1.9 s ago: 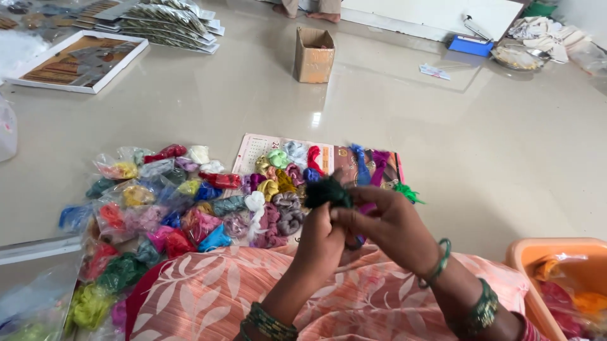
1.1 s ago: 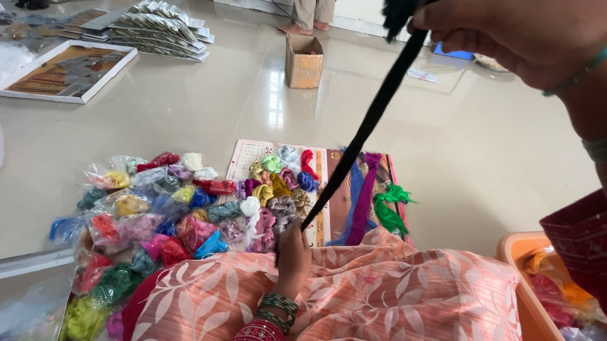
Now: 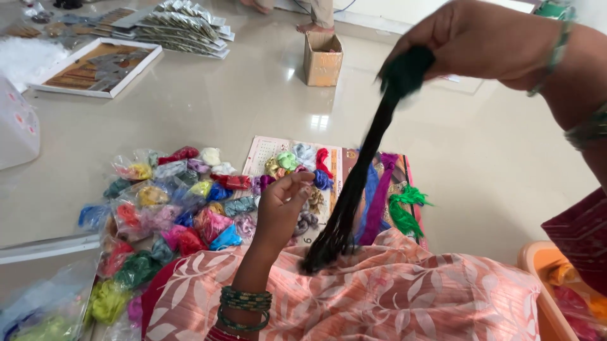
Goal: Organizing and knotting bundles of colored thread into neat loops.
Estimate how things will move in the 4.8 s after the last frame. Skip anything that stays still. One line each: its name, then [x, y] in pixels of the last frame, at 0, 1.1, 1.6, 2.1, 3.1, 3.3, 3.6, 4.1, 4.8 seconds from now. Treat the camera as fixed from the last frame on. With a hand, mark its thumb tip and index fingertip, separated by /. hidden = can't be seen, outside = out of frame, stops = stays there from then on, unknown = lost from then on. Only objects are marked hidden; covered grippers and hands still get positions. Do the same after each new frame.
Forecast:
dark green thread bundle: [368, 152] [405, 162] [394, 150] [393, 125] [407, 130] [398, 131] [383, 131] [397, 134] [387, 141]
right hand: [404, 76]/[387, 72] [442, 100]/[425, 99] [420, 80]/[406, 81] [415, 39]/[402, 39] [431, 38]/[417, 35] [431, 38]/[414, 33] [441, 29]/[420, 32] [440, 35]/[420, 31] [434, 40]/[418, 36]

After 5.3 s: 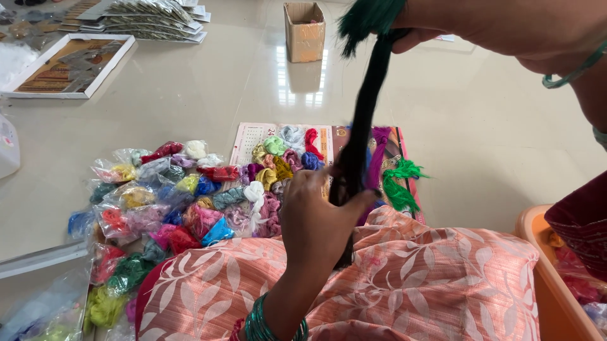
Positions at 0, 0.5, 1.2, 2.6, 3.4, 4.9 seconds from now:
dark green thread bundle: [361, 128] [367, 113] [374, 109] [321, 118] [337, 118] [333, 147]
left hand: [369, 196]/[335, 179] [339, 213]/[313, 193] [326, 207]/[322, 201] [285, 156]/[241, 101] [294, 227]/[288, 221] [338, 141]/[347, 129]

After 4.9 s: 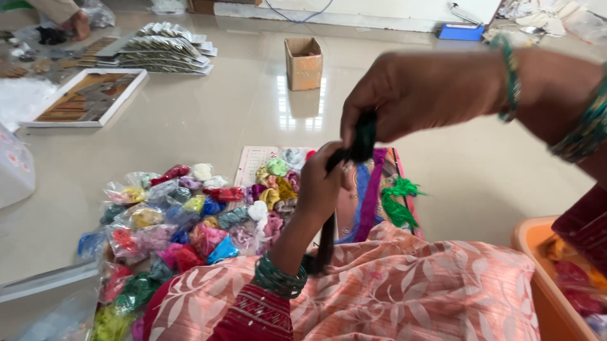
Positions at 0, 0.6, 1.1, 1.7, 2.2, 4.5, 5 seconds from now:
dark green thread bundle: [337, 166] [368, 158] [365, 163] [331, 204] [326, 242] [327, 153] [344, 131]
left hand: [341, 161]/[349, 149] [331, 255]/[319, 226] [299, 200]/[291, 168] [353, 191]/[359, 181] [344, 210]/[355, 219] [351, 97]/[335, 61] [295, 226]/[295, 218]
right hand: [376, 141]/[352, 145] [406, 79]/[379, 79] [383, 115]/[378, 109] [330, 146]/[317, 154] [392, 168]/[379, 169] unknown

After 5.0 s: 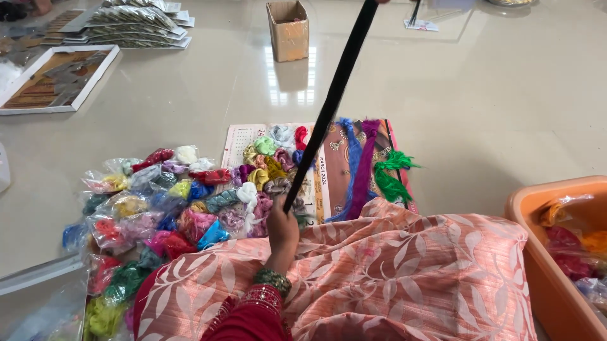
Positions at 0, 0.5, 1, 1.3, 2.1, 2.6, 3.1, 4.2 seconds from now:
dark green thread bundle: [332, 104] [332, 146] [338, 190] [326, 206] [324, 254] [332, 227] [304, 226] [305, 208]
left hand: [287, 207]/[287, 198] [311, 191]/[290, 128] [336, 209]/[337, 227] [296, 216]/[298, 236] [306, 222]/[351, 271] [311, 188]/[363, 231] [289, 213]/[326, 229] [311, 212]/[310, 208]

